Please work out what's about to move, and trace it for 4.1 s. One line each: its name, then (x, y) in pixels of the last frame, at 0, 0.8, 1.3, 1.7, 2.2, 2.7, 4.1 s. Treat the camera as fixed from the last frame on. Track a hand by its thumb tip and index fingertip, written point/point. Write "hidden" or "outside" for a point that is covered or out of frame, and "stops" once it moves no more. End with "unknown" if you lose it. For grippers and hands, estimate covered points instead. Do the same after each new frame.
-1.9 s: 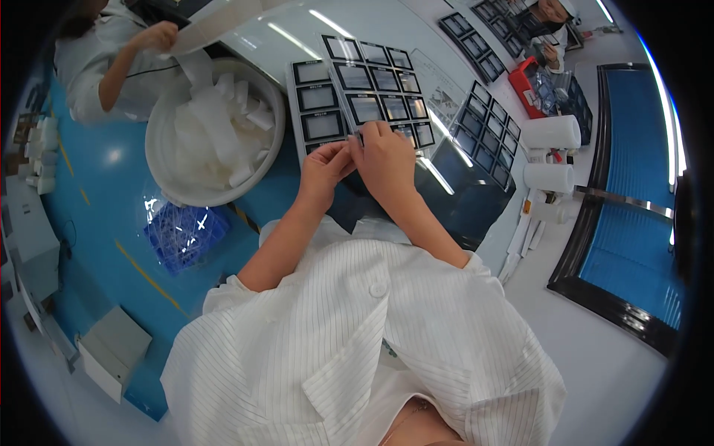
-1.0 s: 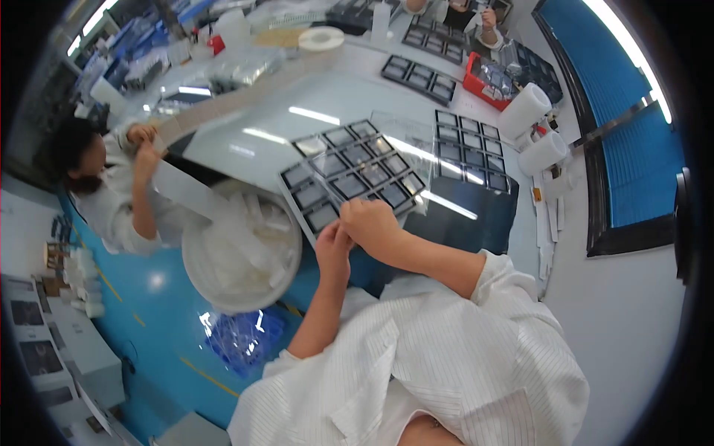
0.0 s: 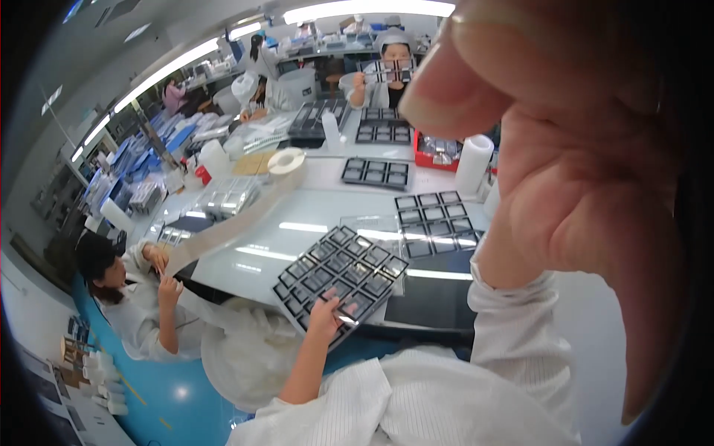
clear sheet printed with black frames: (349, 277) (461, 294) (472, 302) (481, 300) (482, 301) (485, 301) (468, 312)
left hand: (336, 301)/(337, 291) (455, 330)/(461, 320) (435, 329)/(436, 333) (457, 324)/(459, 327) (449, 329)/(453, 328) (443, 303)/(452, 295) (446, 320)/(455, 312)
right hand: (297, 313)/(260, 55) (508, 301)/(511, 302) (438, 334)/(451, 309) (461, 328)/(467, 301) (463, 314)/(468, 314) (487, 319)/(485, 314) (499, 314)/(482, 299)

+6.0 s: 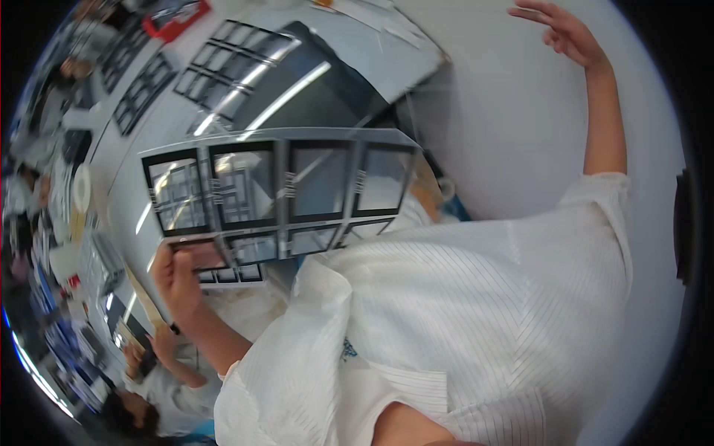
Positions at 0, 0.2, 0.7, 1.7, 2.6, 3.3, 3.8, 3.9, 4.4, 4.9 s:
clear sheet printed with black frames: (279, 203) (227, 205) (276, 150) (260, 69) (244, 73) (245, 67) (239, 63) stops
clear sheet printed with black frames: (223, 229) (223, 229) (223, 229) (223, 229) (223, 229) (223, 229) (212, 212) (210, 217) (333, 119) (320, 87)
left hand: (182, 249)/(187, 254) (120, 230)/(125, 213) (166, 163)/(180, 136) (217, 109)/(229, 106) (204, 104)/(202, 117) (206, 100)/(199, 110) (198, 236)/(186, 245) (198, 269)/(193, 285) (317, 153)/(323, 158) (326, 101)/(336, 107)
right hand: (555, 22)/(533, 2) (543, 101)/(530, 92) (399, 234)/(401, 218) (259, 8)/(266, 7) (254, 30)/(251, 21) (258, 27)/(255, 14) (188, 165)/(190, 154) (183, 168)/(187, 159) (315, 91)/(312, 79) (331, 94)/(320, 79)

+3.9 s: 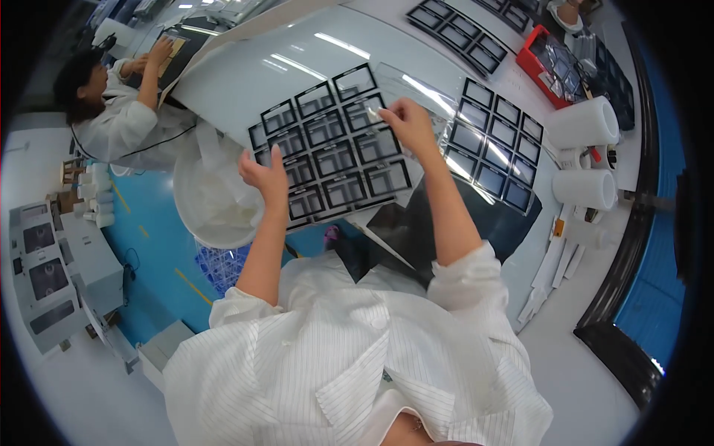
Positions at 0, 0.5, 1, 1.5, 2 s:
clear sheet printed with black frames: (330, 145) (451, 266) (483, 269) (481, 263) (458, 274)
left hand: (271, 150)/(252, 148) (421, 268)/(416, 273) (472, 290)/(467, 294) (460, 311)/(462, 311) (423, 301)/(445, 265)
right hand: (385, 116)/(395, 117) (477, 253)/(487, 242) (479, 300)/(491, 275) (470, 288)/(478, 290) (478, 282)/(489, 285)

